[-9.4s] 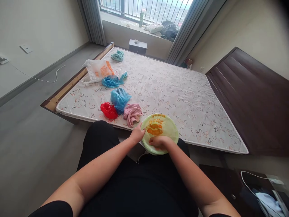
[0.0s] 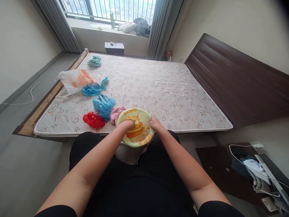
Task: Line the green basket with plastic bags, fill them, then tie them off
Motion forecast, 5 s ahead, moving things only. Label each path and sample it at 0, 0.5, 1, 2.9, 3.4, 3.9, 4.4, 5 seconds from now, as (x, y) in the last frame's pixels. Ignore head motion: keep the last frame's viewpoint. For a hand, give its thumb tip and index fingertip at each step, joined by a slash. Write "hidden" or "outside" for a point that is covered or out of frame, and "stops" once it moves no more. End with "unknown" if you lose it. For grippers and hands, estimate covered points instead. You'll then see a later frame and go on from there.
red plastic bag: (93, 121) (98, 121) hidden (122, 145) (122, 141) (132, 121) (137, 128) (138, 124)
right hand: (150, 122)/(148, 118) (152, 123)/(156, 115) (158, 125)/(162, 119) (116, 149)/(112, 136) (118, 144)/(118, 145) (133, 114)/(133, 116) (132, 124)/(134, 122) (154, 113)/(153, 110)

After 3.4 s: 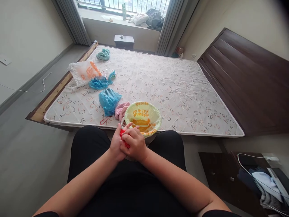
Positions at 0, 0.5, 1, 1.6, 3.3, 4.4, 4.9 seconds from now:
red plastic bag: (125, 137) (136, 118) (140, 126) (141, 122) stops
left hand: (122, 122)/(133, 123) (128, 129)/(126, 126) (130, 130)/(129, 128) (128, 126)/(126, 125) unknown
right hand: (121, 140)/(121, 141) (138, 111)/(137, 113) (136, 121)/(138, 119) (159, 112)/(158, 108) (165, 120)/(166, 121) (163, 119)/(167, 116) (157, 121)/(157, 122)

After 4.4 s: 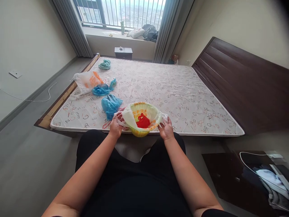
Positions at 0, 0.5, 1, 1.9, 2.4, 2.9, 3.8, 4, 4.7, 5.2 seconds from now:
left hand: (117, 113)/(121, 114) (130, 124)/(132, 126) (133, 126)/(130, 124) (117, 114)/(123, 116) unknown
right hand: (162, 120)/(166, 117) (157, 122)/(157, 123) (159, 123)/(161, 123) (171, 111)/(166, 113) (154, 115)/(155, 113) (154, 112)/(155, 110) (152, 106)/(154, 106) (152, 105)/(152, 103) (151, 103)/(153, 102) (158, 105)/(158, 108)

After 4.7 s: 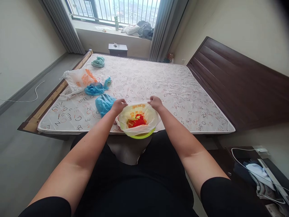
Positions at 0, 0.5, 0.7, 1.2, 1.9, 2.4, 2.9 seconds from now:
left hand: (127, 105)/(125, 105) (119, 107)/(119, 112) (120, 119)/(122, 123) (103, 110)/(108, 110) (105, 100)/(109, 97) unknown
right hand: (148, 103)/(150, 102) (155, 105)/(155, 107) (155, 114)/(155, 115) (169, 110)/(172, 112) (175, 103)/(172, 106) (132, 119)/(132, 108) (135, 112)/(133, 114)

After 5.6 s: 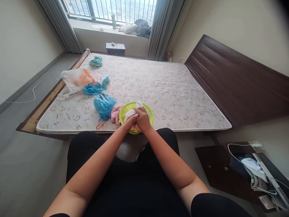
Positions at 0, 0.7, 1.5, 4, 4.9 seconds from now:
white plastic bag with orange print: (135, 121) (137, 122) (133, 122) (135, 119) (107, 104)
red plastic bag: hidden hidden hidden (137, 119) (107, 103)
right hand: (136, 113)/(132, 108) (134, 112)/(137, 112) (134, 124)/(131, 123) (141, 117)/(144, 107) (117, 107)/(116, 100)

